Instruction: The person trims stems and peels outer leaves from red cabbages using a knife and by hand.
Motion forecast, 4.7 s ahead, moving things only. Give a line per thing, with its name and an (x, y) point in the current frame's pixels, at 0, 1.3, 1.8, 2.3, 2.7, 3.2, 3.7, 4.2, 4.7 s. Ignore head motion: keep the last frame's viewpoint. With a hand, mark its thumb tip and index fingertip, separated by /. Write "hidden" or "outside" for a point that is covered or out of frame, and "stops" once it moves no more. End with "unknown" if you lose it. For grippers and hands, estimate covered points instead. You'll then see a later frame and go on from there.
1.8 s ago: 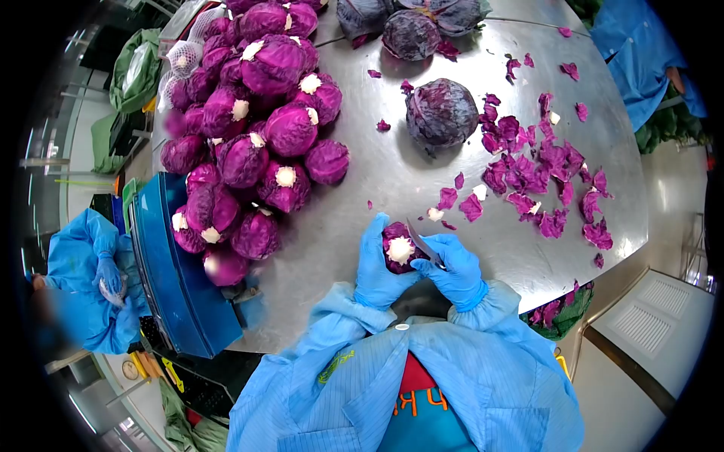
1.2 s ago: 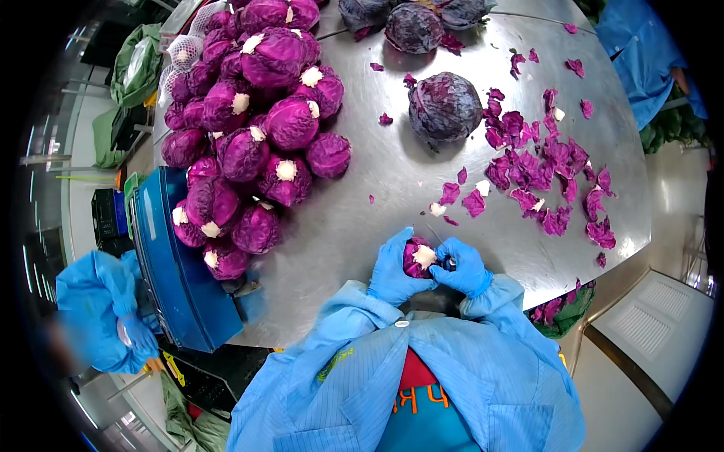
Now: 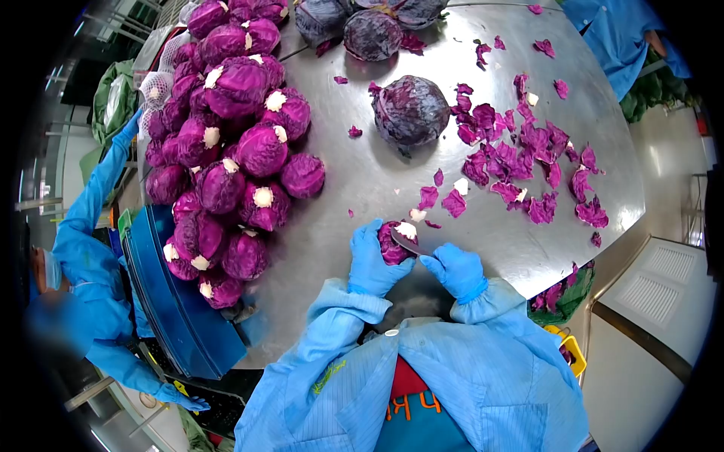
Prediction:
small trimmed red cabbage: (396, 242) (379, 259) (382, 257) (383, 257) (389, 258) (376, 260) (383, 271) (388, 267) (395, 267)
curved knife with wooden handle: (417, 250) (394, 270) (384, 256) (412, 260) (400, 253) (387, 245) (391, 247) (395, 249) (399, 252)
left hand: (411, 260)/(379, 224) (395, 277)/(358, 242) (407, 270)/(366, 242) (397, 273)/(357, 242) (406, 276)/(365, 240) (399, 276)/(366, 240) (401, 293)/(362, 249) (410, 287)/(367, 252) (414, 287)/(377, 247)
right hand: (421, 263)/(436, 260) (398, 282)/(414, 277) (392, 267)/(412, 268) (397, 260)/(404, 257) (394, 259)/(389, 243) (393, 264)/(389, 242) (461, 208)/(464, 191) (390, 282)/(406, 275) (401, 277)/(416, 269)

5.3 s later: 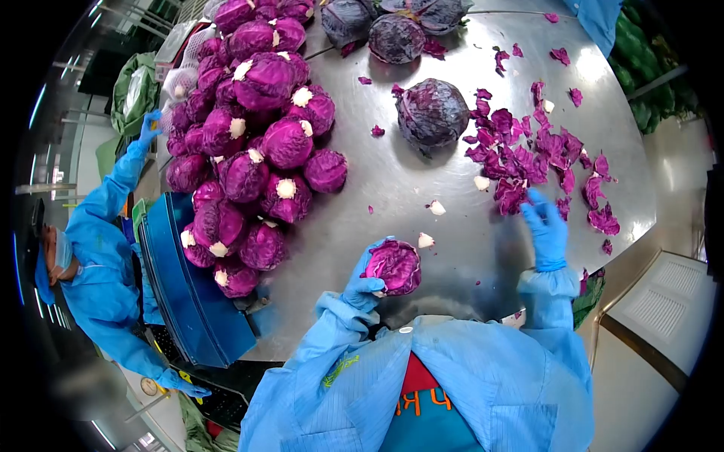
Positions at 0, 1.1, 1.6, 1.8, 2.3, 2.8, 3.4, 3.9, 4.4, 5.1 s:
curved knife with wooden handle: hidden (584, 377) (619, 195) (593, 156) (594, 219) (567, 229) (521, 244) (502, 217) (474, 251) (459, 249)
red cabbage with dark outer leaves: (432, 114) (432, 114) (432, 114) (432, 114) (432, 114) (432, 114) (437, 109) (432, 198) (420, 248) (429, 238)
pile of purple leaf scraps: (528, 158) (528, 158) (528, 158) (534, 165) (573, 239) (582, 315) stops
left hand: (381, 283)/(392, 241) (453, 264)/(447, 245) (466, 247)/(442, 179) (502, 212)/(484, 140) (560, 277)/(572, 227) (399, 225)/(377, 204) (468, 124)/(428, 77) (449, 236)/(437, 186) (449, 284)/(411, 231) (459, 267)/(435, 214)
right hand: (524, 207)/(531, 194) (595, 379)/(598, 379) (606, 211)/(619, 195) (581, 167)/(589, 154) (583, 236)/(587, 215) (606, 273)/(616, 262) (505, 246)/(501, 229) (488, 221)/(485, 204) (470, 272)/(468, 257) (468, 271)/(471, 265)

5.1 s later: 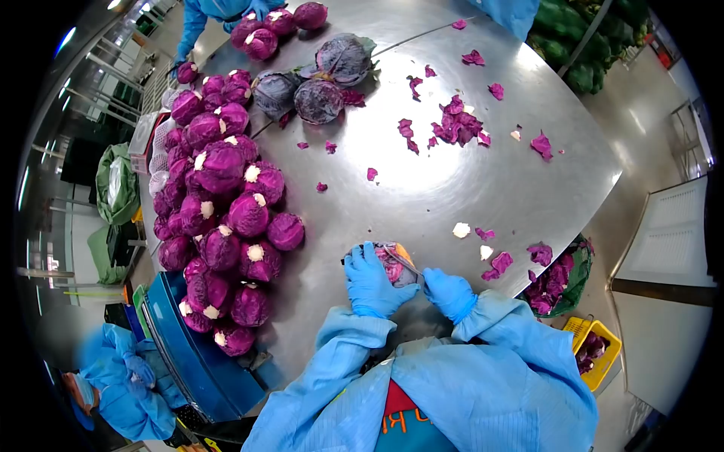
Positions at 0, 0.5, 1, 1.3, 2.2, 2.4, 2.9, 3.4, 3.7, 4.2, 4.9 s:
curved knife with wooden handle: (412, 269) (403, 248) hidden hidden hidden hidden (434, 226) (466, 201) (454, 214) (425, 244) (426, 252)
red cabbage with dark outer leaves: (385, 267) (385, 270) (365, 291) (363, 294) (402, 255) (406, 252) (429, 248) (396, 276) (393, 262) (407, 257) (403, 259)
large dark cabbage leaf: hidden hidden hidden hidden hidden hidden hidden (445, 231) (466, 216) stops
left hand: (411, 283)/(372, 244) (404, 292)/(366, 246) (368, 310)/(331, 272) (352, 304)/(332, 281) (417, 274)/(377, 235) (422, 278)/(389, 234) (448, 272)/(404, 229) (413, 306)/(369, 270) (408, 291)/(367, 252) (426, 281)/(393, 233) (418, 280)/(380, 233)
right hand: (426, 285)/(427, 279) (406, 254)/(410, 250) (366, 242)/(351, 235) (422, 226)/(412, 214) (429, 259)/(431, 234) (428, 260)/(431, 232) (440, 240)/(443, 229) (468, 211)/(475, 217) (465, 246)/(464, 227) (425, 259)/(421, 229) (475, 211)/(477, 198)

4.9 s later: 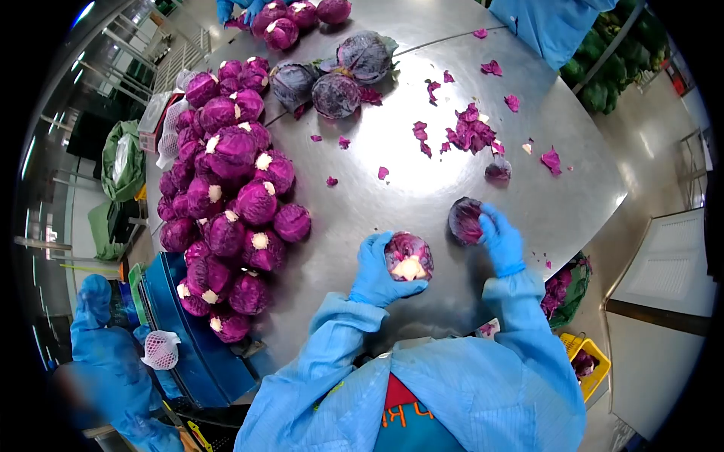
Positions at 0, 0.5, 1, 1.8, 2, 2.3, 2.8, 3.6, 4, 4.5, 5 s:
curved knife with wooden handle: (431, 255) (431, 261) hidden hidden hidden (429, 263) (435, 263) (446, 262) (447, 255) (430, 257) (412, 259)
red cabbage with dark outer leaves: (407, 260) (410, 264) (420, 261) (397, 289) (396, 286) (401, 278) (406, 283) (426, 275) (428, 275) (400, 298) (408, 287)
large dark cabbage leaf: (466, 220) (466, 220) (466, 220) (492, 221) (561, 200) stops
left hand: (422, 282)/(389, 233) (425, 289)/(388, 239) (443, 281)/(401, 236) (413, 317)/(369, 273) (409, 311)/(363, 270) (415, 301)/(373, 255) (410, 298)/(400, 249) (448, 296)/(415, 247) (449, 296)/(410, 249) (412, 332)/(372, 278) (418, 313)/(391, 262)
right hand: (482, 218)/(485, 207) (428, 276)/(438, 246) (437, 253)/(438, 234) (489, 241)/(491, 240) (514, 250)/(521, 232) (440, 277)/(424, 253) (493, 253)/(496, 237) (441, 276)/(448, 251) (444, 258)/(445, 249) (506, 242)/(510, 240) (413, 280)/(412, 259)

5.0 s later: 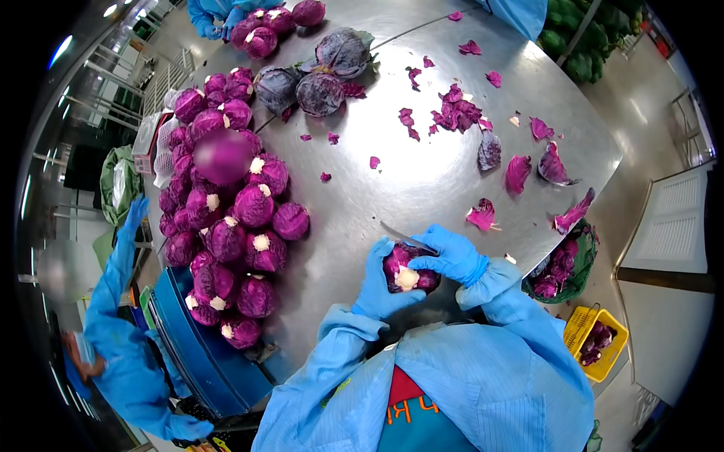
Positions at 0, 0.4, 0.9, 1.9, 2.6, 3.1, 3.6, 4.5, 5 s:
curved knife with wooden handle: (411, 241) (421, 243) (433, 245) (425, 253) (420, 234) (418, 235) (417, 236) (437, 224) (423, 227)
red cabbage with dark outer leaves: (409, 269) (404, 276) (405, 275) (399, 251) (406, 249) (404, 253) (407, 251) (401, 249) (408, 248)
left hand: (423, 295)/(390, 246) (412, 289)/(383, 249) (414, 291)/(381, 247) (414, 278)/(375, 225) (433, 263)/(381, 230) (429, 274)/(378, 239) (434, 267)/(380, 233) (425, 266)/(373, 233) (432, 266)/(385, 226)
right hand: (414, 261)/(410, 240) (466, 212)/(468, 209) (419, 268)/(419, 249) (433, 263)/(434, 277) (422, 249)/(436, 255) (436, 249)/(443, 259) (424, 246)/(436, 255) (416, 241)/(425, 236) (423, 238)/(426, 232)

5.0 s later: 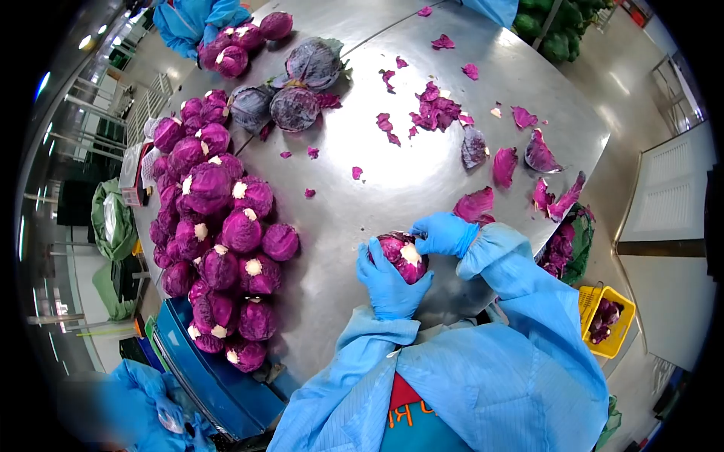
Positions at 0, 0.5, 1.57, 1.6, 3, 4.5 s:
curved knife with wooden handle: (412, 235) (439, 202) (445, 198) (446, 201) (405, 252) (372, 269)
red cabbage with dark outer leaves: (399, 259) (391, 278) (380, 282) (378, 283) (374, 292) (384, 298)
left hand: (426, 273)/(373, 240) (407, 304)/(369, 255) (398, 295)/(359, 264) (394, 295)/(354, 264) (385, 307)/(350, 272) (392, 312)/(350, 262)
right hand: (413, 247)/(416, 239) (437, 209)/(442, 205) (441, 216)/(447, 202) (444, 216)/(450, 196) (391, 271)/(391, 258) (382, 278)/(385, 272)

